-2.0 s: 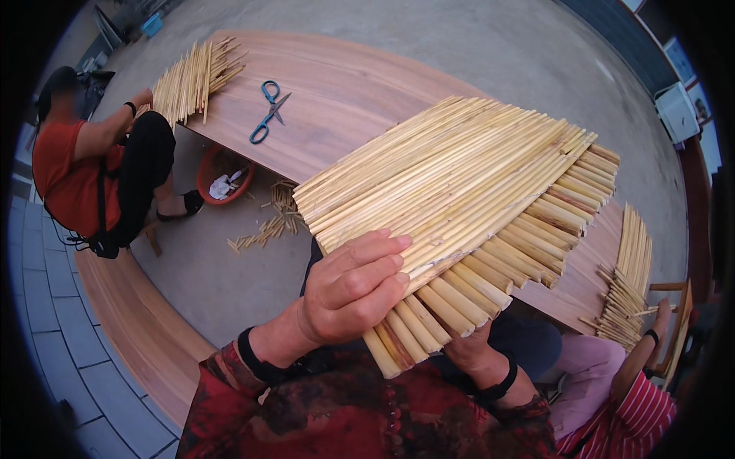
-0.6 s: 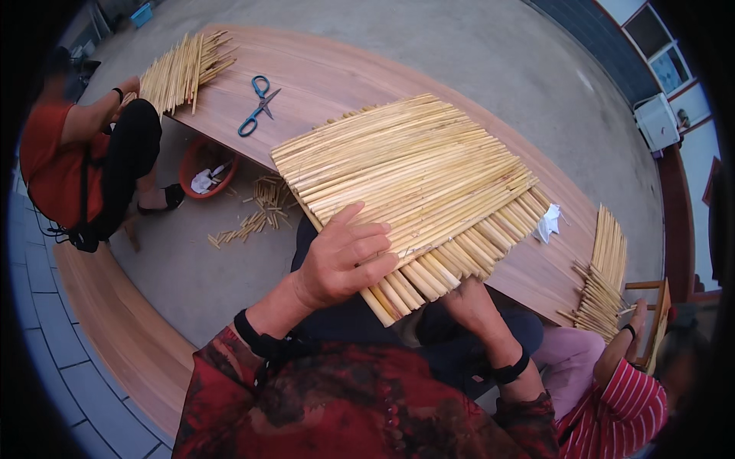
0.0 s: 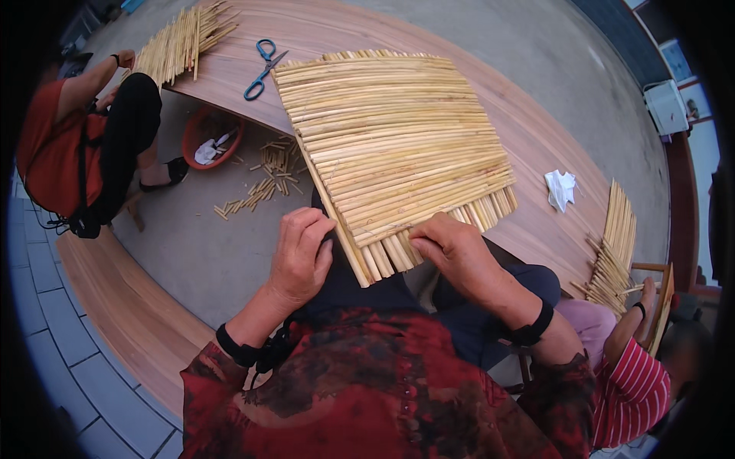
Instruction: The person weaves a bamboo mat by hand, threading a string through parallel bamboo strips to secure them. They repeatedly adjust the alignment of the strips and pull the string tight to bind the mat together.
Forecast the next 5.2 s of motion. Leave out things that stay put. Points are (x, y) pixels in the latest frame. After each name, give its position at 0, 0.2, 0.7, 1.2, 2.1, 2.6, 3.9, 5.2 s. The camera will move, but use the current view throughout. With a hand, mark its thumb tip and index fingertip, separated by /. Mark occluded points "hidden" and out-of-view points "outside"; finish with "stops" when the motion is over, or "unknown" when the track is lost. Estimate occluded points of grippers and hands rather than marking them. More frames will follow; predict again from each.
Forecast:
bamboo strip mat: (390, 155) (389, 152) (388, 132) (386, 130) (380, 132) (371, 135) (381, 130) (387, 132)
thin pale string with needle: (399, 204) (390, 208) (369, 215) (369, 187) (369, 214) (442, 126) (426, 160) (407, 163)
left hand: (330, 239)/(335, 220) (346, 243)/(351, 240) (359, 214)/(367, 212) (354, 217)/(362, 214) (356, 218)/(366, 208) (350, 218)/(358, 210) (352, 218)/(360, 211) (348, 216)/(356, 206)
right hand: (414, 248)/(417, 243) (393, 239)/(396, 233) (373, 219)/(376, 216) (404, 165)/(398, 160) (382, 223)/(381, 211) (551, 36)/(547, 31) (526, 66)/(523, 48) (373, 196)/(374, 207)

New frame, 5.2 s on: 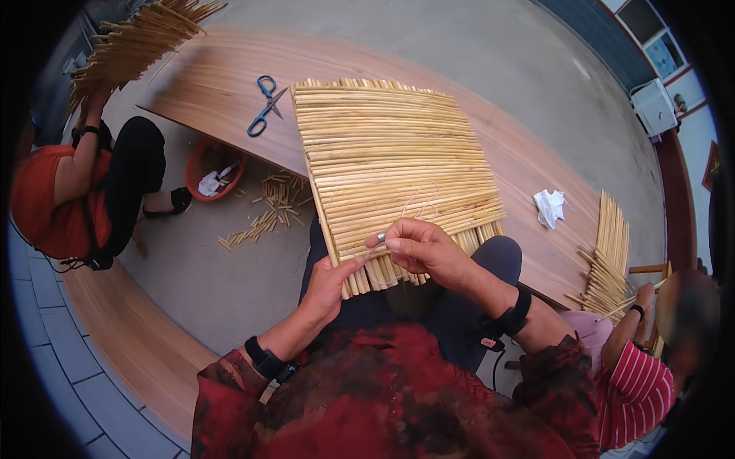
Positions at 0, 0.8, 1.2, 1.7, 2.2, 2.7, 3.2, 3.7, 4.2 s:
thin pale string with needle: (419, 209) (404, 218) (420, 216) (427, 218) (422, 218) (421, 218) (423, 218) stops
left hand: (361, 258)/(366, 247) (362, 258)/(366, 248) (357, 254)/(366, 252) (346, 257)/(354, 253) (345, 260)/(357, 257) (340, 259)/(356, 258) (339, 278)/(349, 269) (356, 282)/(359, 265) (356, 279)/(359, 261)
right hand: (388, 242)/(388, 251) (365, 263)/(375, 278) (504, 166)/(493, 170) (399, 252)/(398, 249) (394, 267)/(383, 260) (393, 264)/(385, 259) (389, 262)/(384, 259) (385, 263)/(382, 259) (383, 264)/(381, 260)

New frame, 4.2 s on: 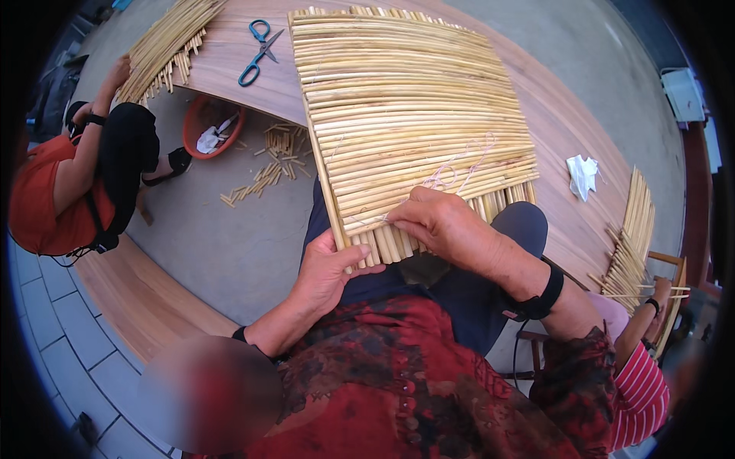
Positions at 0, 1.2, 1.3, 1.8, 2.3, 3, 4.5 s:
bamboo strip mat: (413, 129) (413, 128) (412, 127) (412, 128) (411, 127) (412, 128) (634, 225)
left hand: (367, 244)/(370, 222) (352, 219)/(369, 222) (352, 219)/(369, 222) (352, 221)/(368, 221) (354, 222)/(370, 221) (355, 253)/(363, 224) unknown
right hand: (399, 228)/(396, 223) (403, 227)/(397, 223) (403, 227)/(397, 222) (409, 229)/(402, 226) (407, 230)/(401, 226) (422, 260)/(411, 200) (651, 300)/(653, 285)

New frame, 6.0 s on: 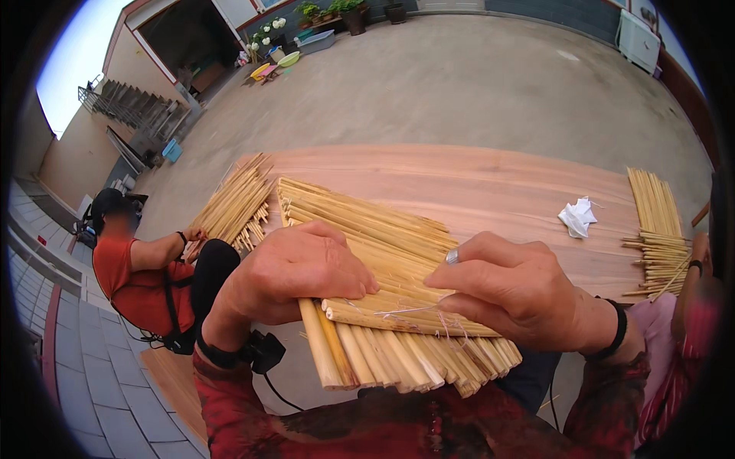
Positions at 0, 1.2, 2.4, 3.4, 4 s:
bamboo strip mat: (385, 281) (410, 285) (364, 252) (359, 255) (359, 255)
left hand: (356, 305)/(355, 292) (401, 281)/(407, 260) (375, 249)/(378, 221) (372, 250)/(371, 225) (376, 254)/(374, 226)
right hand: (448, 310)/(452, 286) (478, 268)/(439, 268) (476, 219)/(444, 216) (459, 219)/(429, 218) (457, 221)/(429, 220)

